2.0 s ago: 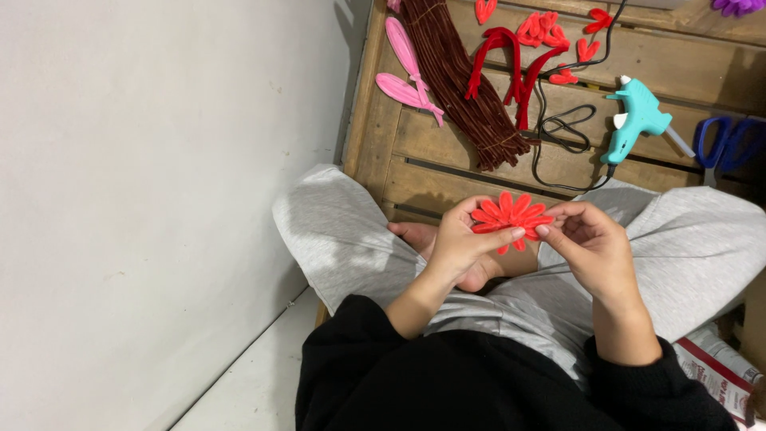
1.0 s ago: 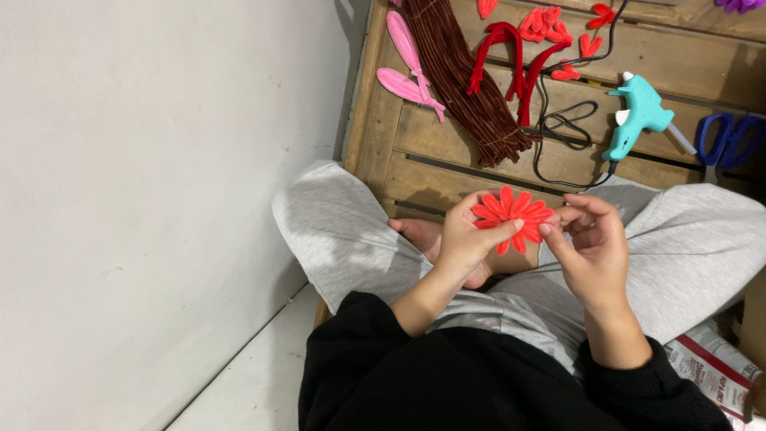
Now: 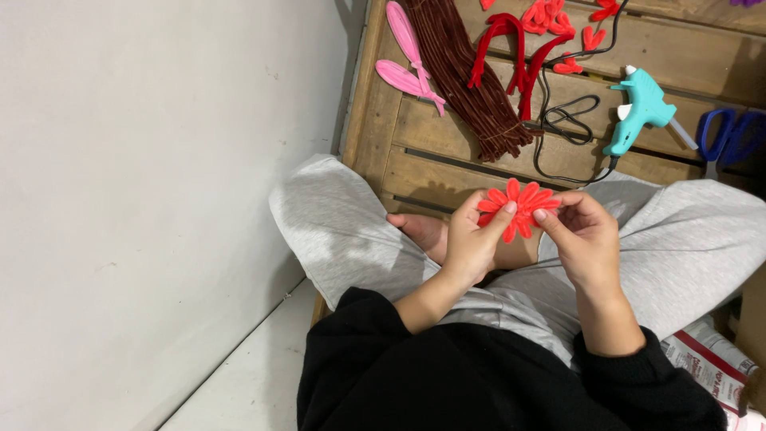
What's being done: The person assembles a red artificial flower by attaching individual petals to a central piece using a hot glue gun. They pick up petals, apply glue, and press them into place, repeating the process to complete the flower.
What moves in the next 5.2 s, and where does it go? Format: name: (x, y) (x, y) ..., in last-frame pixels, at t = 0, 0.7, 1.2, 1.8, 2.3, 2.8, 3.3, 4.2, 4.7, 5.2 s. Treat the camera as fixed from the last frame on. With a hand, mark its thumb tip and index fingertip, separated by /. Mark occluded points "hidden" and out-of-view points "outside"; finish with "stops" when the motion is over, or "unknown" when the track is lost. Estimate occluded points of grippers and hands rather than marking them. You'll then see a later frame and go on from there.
red pipe-cleaner flower with brown center: (517, 208) (521, 211) (524, 215) (532, 222) (541, 231) (540, 240) (539, 253) (534, 258) (536, 260) (539, 265)
left hand: (514, 202)/(508, 199) (517, 207)/(511, 205) (519, 212)/(512, 208) (530, 223)/(525, 205) (540, 242)/(536, 207) (524, 234)/(529, 212) (530, 250)/(562, 254) (549, 272)/(536, 265) (549, 269)/(537, 272) (553, 279)/(525, 209)
right hand: (531, 211)/(544, 201) (527, 218)/(544, 192) (524, 223)/(545, 183) (544, 218)/(554, 186) (546, 228)/(564, 199) (613, 243)/(595, 193) (556, 269)/(555, 235) (561, 250)/(558, 242) (564, 255)/(562, 253) (571, 265)/(566, 258)

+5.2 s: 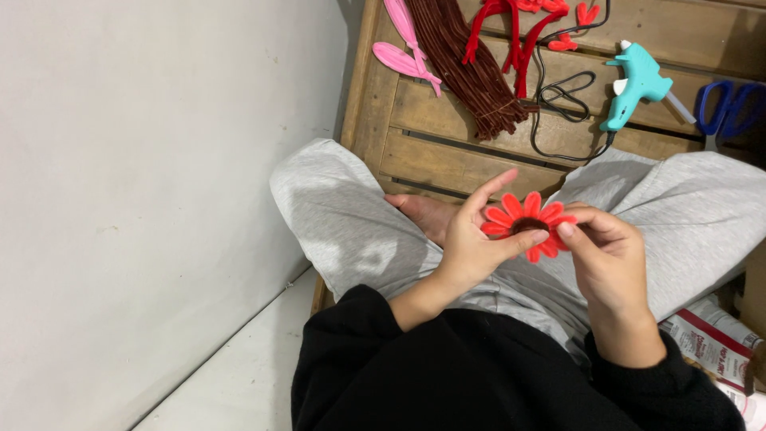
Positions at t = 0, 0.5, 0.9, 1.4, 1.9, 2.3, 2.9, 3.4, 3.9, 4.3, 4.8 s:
red pipe-cleaner flower with brown center: (529, 226) (527, 237) (528, 243) (527, 242) (522, 232) (522, 230) (523, 231) (515, 217) (527, 225) (527, 235) (529, 241)
left hand: (542, 236)/(515, 172) (538, 245)/(514, 181) (541, 255)/(517, 185) (540, 251)/(516, 187) (533, 240)/(502, 183) (534, 238)/(501, 181) (536, 239)/(499, 181) (525, 220)/(480, 176) (526, 246)/(496, 176) (535, 243)/(505, 176) (536, 248)/(501, 170)
right hand: (562, 226)/(557, 220) (568, 244)/(568, 232) (577, 245)/(574, 239) (570, 250)/(570, 251) (559, 261)/(573, 253) (570, 248)/(566, 253) (574, 248)/(570, 253) (551, 248)/(557, 242) (561, 235)/(560, 226) (568, 229)/(559, 221) (564, 232)/(563, 237)

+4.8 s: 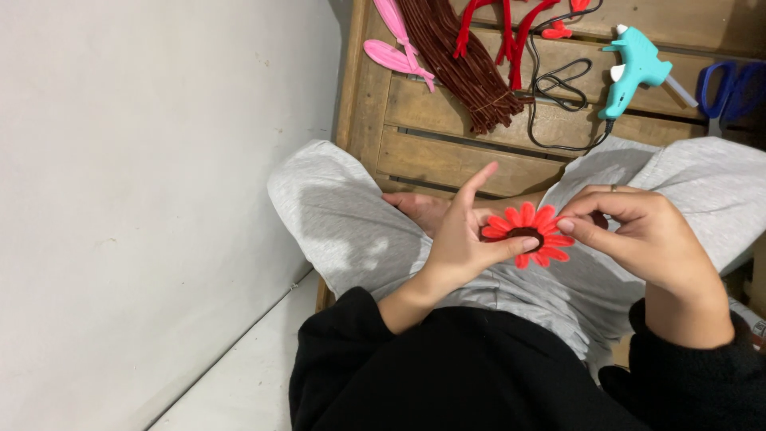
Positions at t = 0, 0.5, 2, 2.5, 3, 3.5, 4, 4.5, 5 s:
red pipe-cleaner flower with brown center: (525, 236) (525, 239) (524, 255) (525, 263) (527, 233) (531, 220) (523, 225) (520, 227) (518, 213)
left hand: (531, 243)/(495, 165) (535, 243)/(500, 178) (532, 260)/(521, 202) (534, 270)/(531, 210) (533, 237)/(516, 193) (536, 232)/(530, 221) (533, 230)/(533, 229) (529, 232)/(528, 222) (523, 217)/(525, 202)
right hand: (560, 226)/(560, 230) (561, 229)/(572, 243) (541, 231)/(537, 234) (535, 245)/(535, 247) (588, 196)/(565, 182) (565, 226)/(565, 219) (559, 217)/(559, 220) (570, 223)/(566, 225) (574, 221)/(566, 216)

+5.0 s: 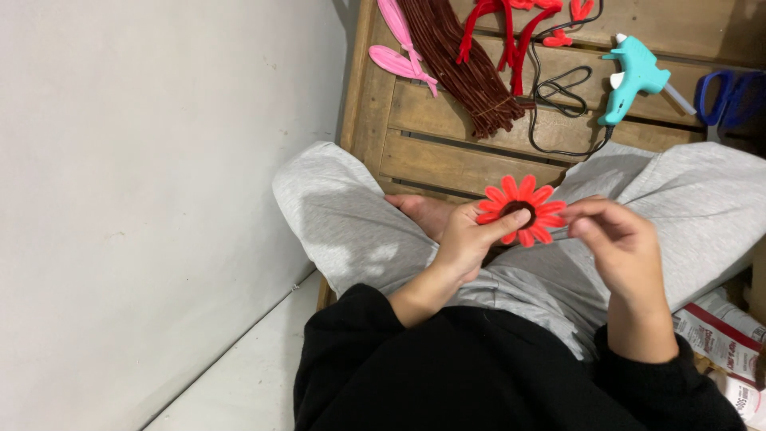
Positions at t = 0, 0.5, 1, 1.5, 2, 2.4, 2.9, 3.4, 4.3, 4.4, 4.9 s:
red pipe-cleaner flower with brown center: (519, 212) (526, 227) (520, 214) (525, 226) (512, 211) (505, 202) (513, 209) (519, 218) (516, 217) (514, 215) (520, 225)
left hand: (525, 215)/(526, 201) (539, 233)/(531, 225) (524, 217)/(526, 207) (534, 233)/(529, 230) (519, 212)/(516, 212) (507, 202)/(509, 192) (520, 211)/(518, 206) (524, 224)/(510, 229) (521, 220)/(506, 232) (520, 218)/(505, 227) (525, 228)/(508, 235)
right hand: (575, 221)/(567, 215) (558, 228)/(563, 239) (555, 223)/(557, 223) (561, 222)/(560, 232) (552, 218)/(555, 227) (548, 216)/(544, 210) (549, 215)/(550, 220) (569, 222)/(566, 220) (553, 224)/(555, 225) (546, 227)/(550, 230) (553, 222)/(556, 228)

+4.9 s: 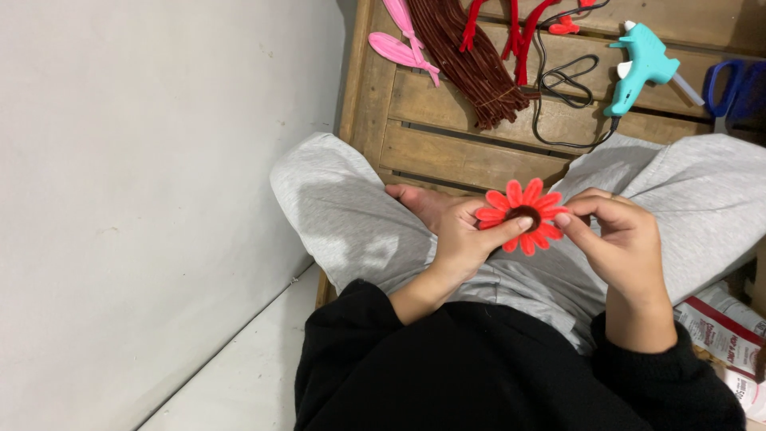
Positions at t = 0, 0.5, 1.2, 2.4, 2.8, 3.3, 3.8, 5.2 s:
red pipe-cleaner flower with brown center: (523, 218) (524, 223) (530, 198) (518, 168) (463, 164) (453, 158) stops
left hand: (528, 221)/(510, 228) (531, 225)/(519, 225) (525, 206)/(515, 191) (490, 153)/(491, 146) (333, 147)/(350, 171) (489, 192)/(501, 183) (377, 192)/(365, 209) (452, 182)/(456, 180)
right hand: (556, 215)/(559, 221) (571, 219)/(570, 223) (543, 198)/(549, 190) (523, 175)/(529, 161) (465, 168)/(471, 156) (474, 219)/(466, 196) (527, 164)/(533, 194) (525, 3)/outside

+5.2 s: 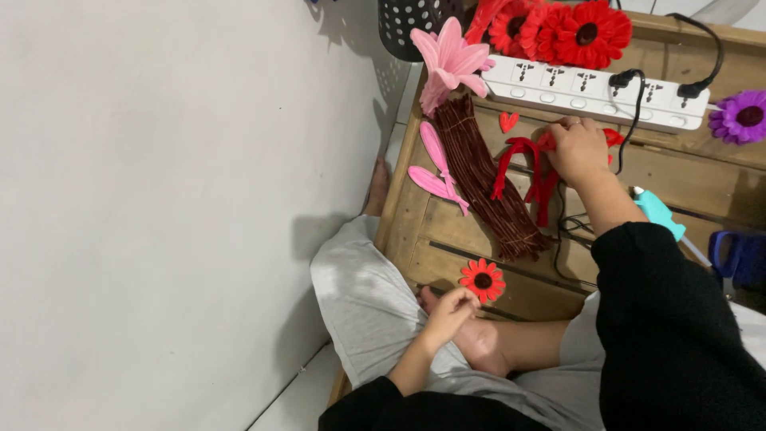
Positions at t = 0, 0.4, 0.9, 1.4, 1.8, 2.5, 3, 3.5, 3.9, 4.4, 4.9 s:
red two-lobed petal piece: (509, 121) (509, 121) (505, 129) (505, 224) (535, 324) outside outside outside outside outside (495, 315)
left hand: (478, 303)/(482, 303) (468, 284)/(467, 308) (478, 299)/(478, 297) (473, 278)/(469, 255) (528, 333)/(519, 325) outside outside outside outside outside (492, 326)/(488, 316)
right hand: (550, 152)/(551, 129) (551, 153)/(552, 129) (506, 139)/(514, 123) (509, 233)/(516, 230) (557, 325)/(553, 314) outside outside outside outside outside (665, 284)/(661, 275)

